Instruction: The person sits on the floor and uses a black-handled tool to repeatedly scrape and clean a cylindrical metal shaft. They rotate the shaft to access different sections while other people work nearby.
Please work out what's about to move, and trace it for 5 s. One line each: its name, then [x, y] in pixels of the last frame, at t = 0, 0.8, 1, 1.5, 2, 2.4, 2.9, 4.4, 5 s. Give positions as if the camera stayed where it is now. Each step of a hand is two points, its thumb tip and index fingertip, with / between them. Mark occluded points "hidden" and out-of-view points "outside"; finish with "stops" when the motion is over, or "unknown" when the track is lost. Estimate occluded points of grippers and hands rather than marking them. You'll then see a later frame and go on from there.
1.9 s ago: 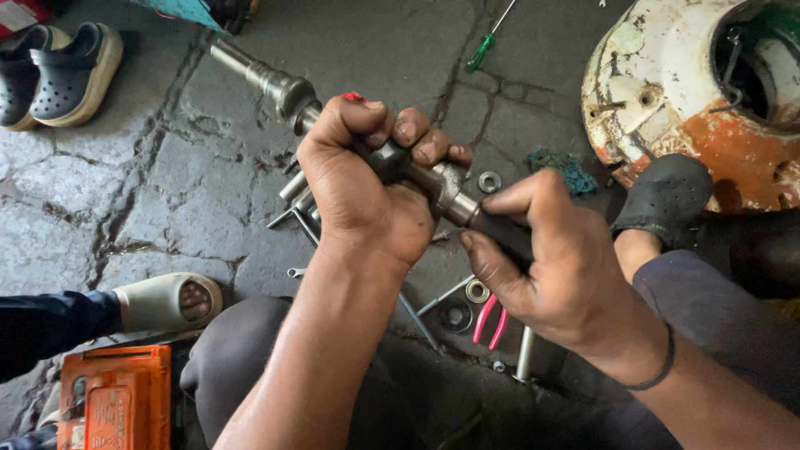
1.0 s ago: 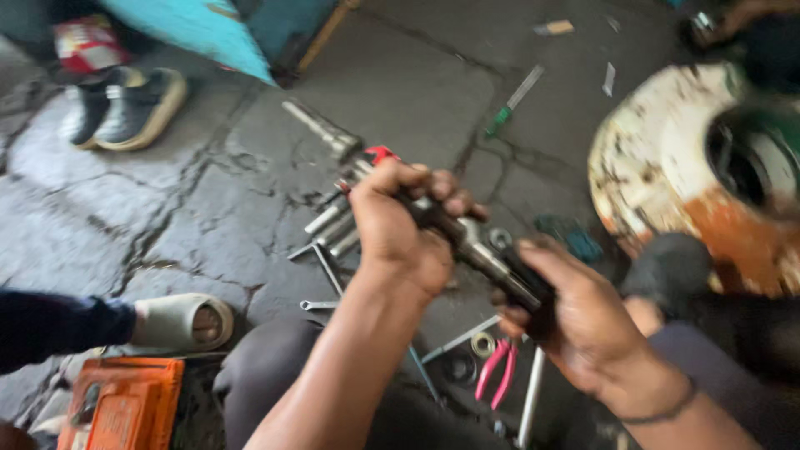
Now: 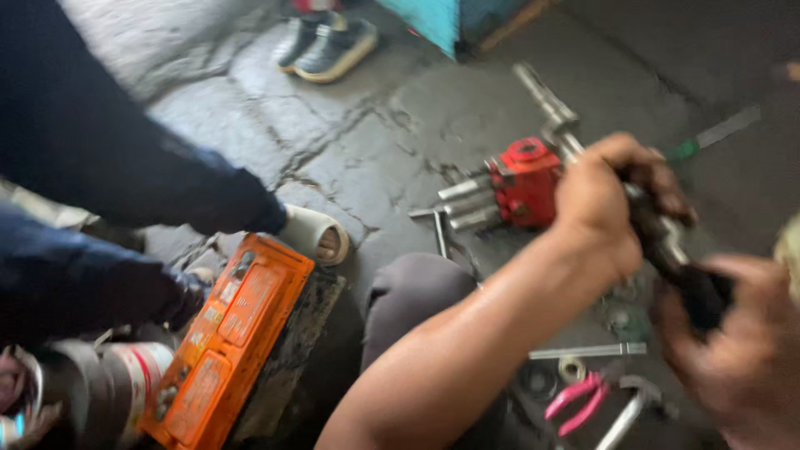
steel crankshaft: [615, 190] [606, 185] [609, 177] [603, 177] [606, 174] [614, 181] [611, 180] [592, 175] [602, 170]
black abrasive cleaning tool: [704, 297] [703, 300] [705, 294] [698, 282] [700, 278] [715, 273] [676, 295] [682, 267] [692, 278]
left hand: [645, 148]/[645, 162] [634, 146]/[614, 167] [632, 142]/[615, 163] [626, 137]/[610, 158] [630, 138]/[614, 155] [638, 144]/[621, 162] [640, 145]/[626, 163] [621, 141]/[605, 162] [625, 138]/[608, 158]
right hand: [661, 293]/[713, 274] [664, 283]/[706, 272] [668, 276]/[694, 261] [659, 267]/[695, 251] [664, 278]/[711, 248] [674, 269]/[727, 240] [675, 250]/[661, 247] [649, 253]/[689, 228] [662, 271]/[704, 248]

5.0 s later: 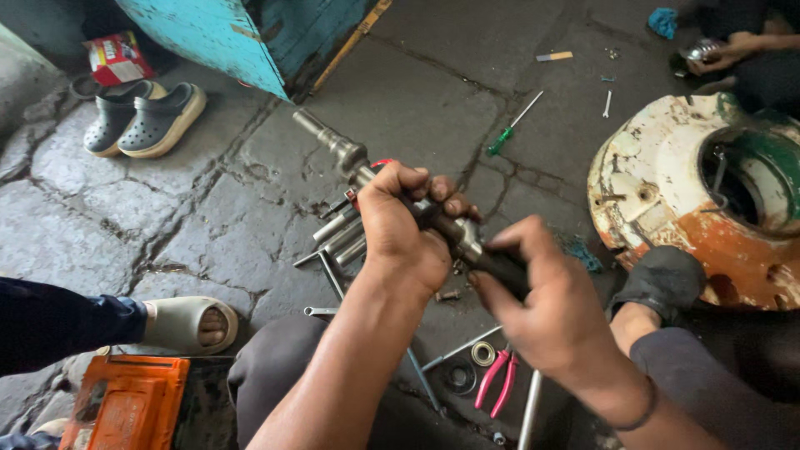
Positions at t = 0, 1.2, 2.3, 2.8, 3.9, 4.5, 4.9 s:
black abrasive cleaning tool: [506, 273] [511, 274] [501, 282] [502, 284] [524, 280] [521, 275] [516, 288]
left hand: [417, 173]/[412, 191] [414, 170]/[410, 191] [415, 173]/[408, 193] [409, 173]/[405, 190] [407, 176]/[407, 188] [394, 170]/[393, 189] [398, 173]/[398, 192]
right hand: [484, 274]/[506, 245] [489, 267]/[495, 258] [491, 264]/[490, 264] [486, 257]/[479, 259] [526, 245]/[514, 250] [493, 269]/[505, 254] [502, 259]/[500, 263]

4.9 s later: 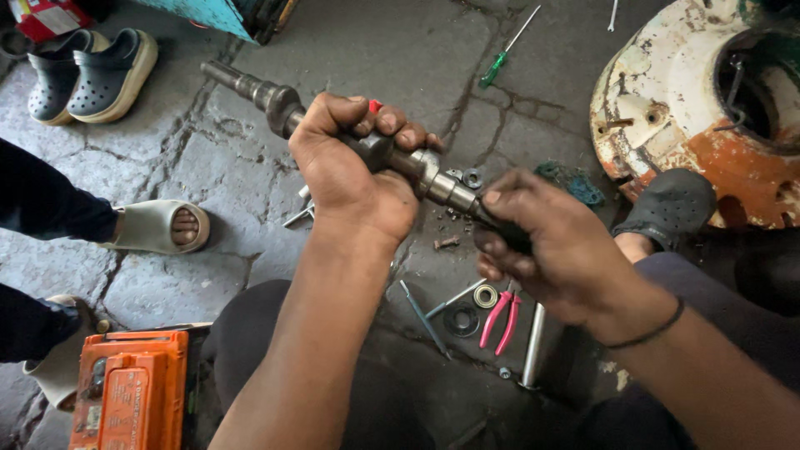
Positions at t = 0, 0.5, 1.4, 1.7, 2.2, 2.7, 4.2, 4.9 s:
steel crankshaft: [360, 148] [359, 148] [355, 151] [331, 147] [329, 136] [315, 134] [339, 149] [351, 155]
black abrasive cleaning tool: [504, 229] [510, 230] [504, 227] [535, 209] [517, 234] [501, 237] [495, 228] [493, 243]
left hand: [355, 104]/[357, 128] [346, 103]/[351, 129] [340, 109]/[343, 136] [303, 110]/[319, 136] [289, 124]/[307, 153] [294, 134]/[311, 158] [313, 123]/[326, 143] [330, 116]/[342, 134]
right hand: [486, 196]/[484, 202] [485, 229]/[504, 201] [477, 229]/[496, 206] [541, 170]/[516, 186] [515, 201]/[490, 206] [474, 242]/[481, 219] [471, 236]/[485, 207] [471, 210]/[472, 212]

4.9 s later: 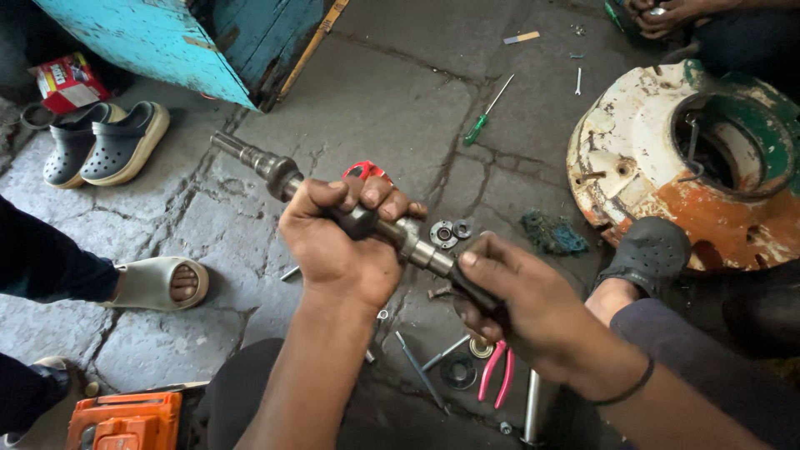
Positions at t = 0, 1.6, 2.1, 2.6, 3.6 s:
steel crankshaft: [350, 219] hidden hidden [405, 256] [367, 232]

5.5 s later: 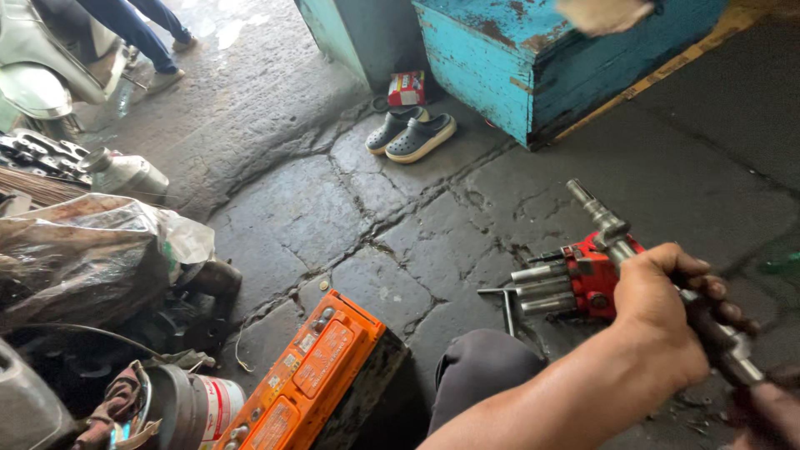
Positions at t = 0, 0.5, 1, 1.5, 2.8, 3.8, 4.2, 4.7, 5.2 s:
steel crankshaft: [672, 290] [662, 291] [638, 275] [629, 273] [630, 270] [704, 267] [672, 301] [665, 299] [655, 295]
black abrasive cleaning tool: hidden [781, 414] [753, 414] [778, 423] [783, 426] [799, 363] [783, 394] outside [774, 399]
left hand: [695, 267]/[692, 274] [681, 252]/[677, 265] [653, 243]/[655, 250] [644, 239]/[648, 248] [646, 241]/[651, 250] [748, 267]/[782, 280] [673, 229]/[665, 257] [650, 228]/[651, 249] [644, 223]/[645, 243]
right hand: [740, 378]/[766, 378] [751, 405]/[777, 391] [738, 379]/[735, 379] [793, 380]/[769, 392] [731, 412]/[770, 395] [765, 346]/outside [740, 380]/[788, 350] [778, 391]/[781, 379] [745, 400]/[752, 382]

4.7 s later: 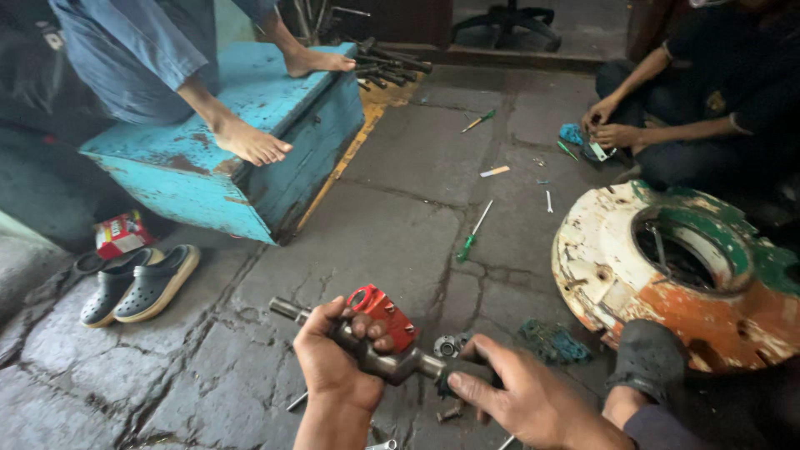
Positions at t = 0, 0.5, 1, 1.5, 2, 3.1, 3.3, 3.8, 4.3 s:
steel crankshaft: [369, 354] [361, 355] [339, 363] [348, 367] [358, 359] [354, 350] [360, 344] [351, 348] [370, 332]
black abrasive cleaning tool: [470, 374] [458, 383] [442, 441] [455, 426] [446, 409] hidden hidden hidden hidden
left hand: [336, 301]/[344, 317] [328, 301]/[336, 316] [299, 309]/[322, 320] [309, 304]/[324, 316] [337, 303]/[343, 316] [356, 337]/[389, 306] [366, 320]/[381, 344] [361, 302]/[362, 325] [368, 297]/[377, 316]
right hand: [450, 381]/[456, 364] [442, 401]/[447, 377] [442, 441]/[419, 437] [429, 440]/[423, 421] [429, 432]/[445, 392] [390, 373]/[395, 346] [373, 369]/[379, 343] [371, 374]/[379, 354] [312, 387]/[323, 365]

